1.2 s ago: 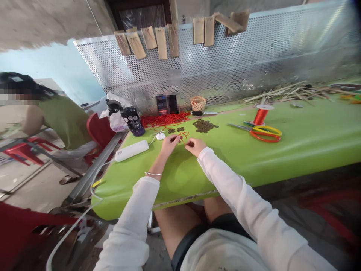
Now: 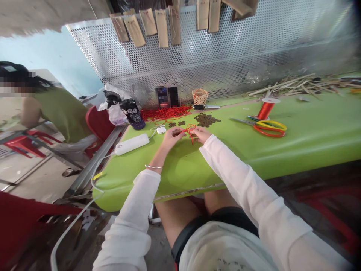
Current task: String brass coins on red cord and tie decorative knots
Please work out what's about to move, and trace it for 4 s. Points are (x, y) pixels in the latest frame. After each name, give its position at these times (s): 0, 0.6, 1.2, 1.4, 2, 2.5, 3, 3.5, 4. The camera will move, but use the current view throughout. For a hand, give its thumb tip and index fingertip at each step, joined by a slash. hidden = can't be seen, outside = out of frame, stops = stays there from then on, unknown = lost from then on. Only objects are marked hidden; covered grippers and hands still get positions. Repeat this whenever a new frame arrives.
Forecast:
right hand: (188, 128)/(187, 131) (188, 130)/(187, 132) (187, 132)/(187, 132) (186, 132)/(187, 132) (188, 132)/(189, 129) (187, 133)/(188, 130) (187, 133)/(186, 130) (187, 131)/(185, 131) (183, 131)/(182, 137)

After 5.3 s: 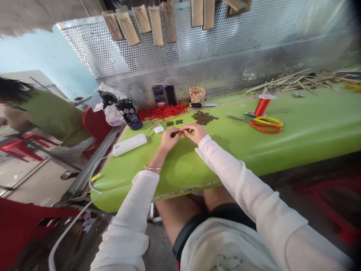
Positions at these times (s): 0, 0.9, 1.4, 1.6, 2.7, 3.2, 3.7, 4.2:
red cord strung with brass coins: (179, 133) (178, 130) (174, 128) (172, 129) (181, 133) stops
left hand: (182, 133)/(183, 133) (181, 128)/(182, 133) (175, 124)/(177, 128) (172, 123)/(175, 126) (184, 134)/(185, 130) (184, 133)/(185, 130) (183, 134)/(184, 131) (181, 131)/(183, 131)
right hand: (184, 131)/(180, 132) (192, 121)/(191, 123) (182, 134)/(183, 138) (182, 135)/(185, 139) (183, 129)/(182, 130) stops

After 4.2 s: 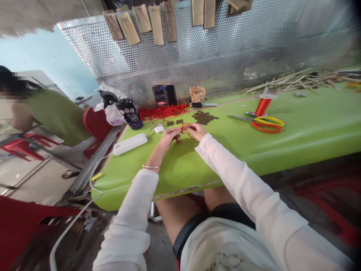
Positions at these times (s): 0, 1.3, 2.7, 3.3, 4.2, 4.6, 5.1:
right hand: (185, 128)/(184, 130) (180, 134)/(182, 136) (183, 130)/(180, 130) (186, 129)/(184, 130) (189, 122)/(187, 125) (182, 131)/(182, 134) (180, 135)/(185, 136)

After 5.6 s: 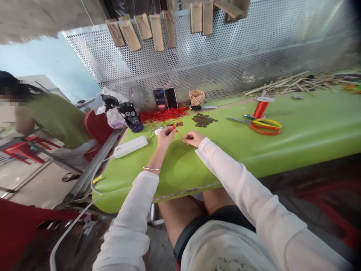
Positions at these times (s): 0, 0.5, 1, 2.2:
red cord strung with brass coins: (174, 130) (175, 131) (180, 134) (189, 130)
left hand: (176, 129)/(175, 129) (177, 128)/(177, 130) (182, 132)/(182, 134) (189, 125)/(189, 124)
right hand: (180, 140)/(184, 142) (182, 136)/(183, 138) (181, 133)/(181, 133) (189, 124)/(189, 125)

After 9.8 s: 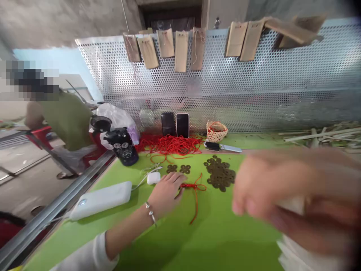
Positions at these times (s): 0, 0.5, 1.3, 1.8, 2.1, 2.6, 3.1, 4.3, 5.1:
red cord strung with brass coins: (188, 187) (193, 184) (201, 191) (195, 192) (195, 190) (197, 191) (195, 194) (196, 195) (188, 182)
left hand: (183, 189)/(188, 183) (192, 184)/(193, 184) (195, 188)/(199, 192) (197, 187)/(196, 193) (196, 187)/(198, 187) (197, 192)/(199, 189) (195, 193)/(199, 190) (199, 193)/(200, 194) (191, 180)/(192, 182)
right hand: (242, 203)/(239, 213) (194, 205)/(192, 206) (203, 188)/(199, 185) (196, 192)/(194, 194) (194, 201)/(195, 207) (201, 193)/(199, 201) (202, 189)/(199, 189) (204, 189)/(201, 188) (199, 194)/(202, 199)

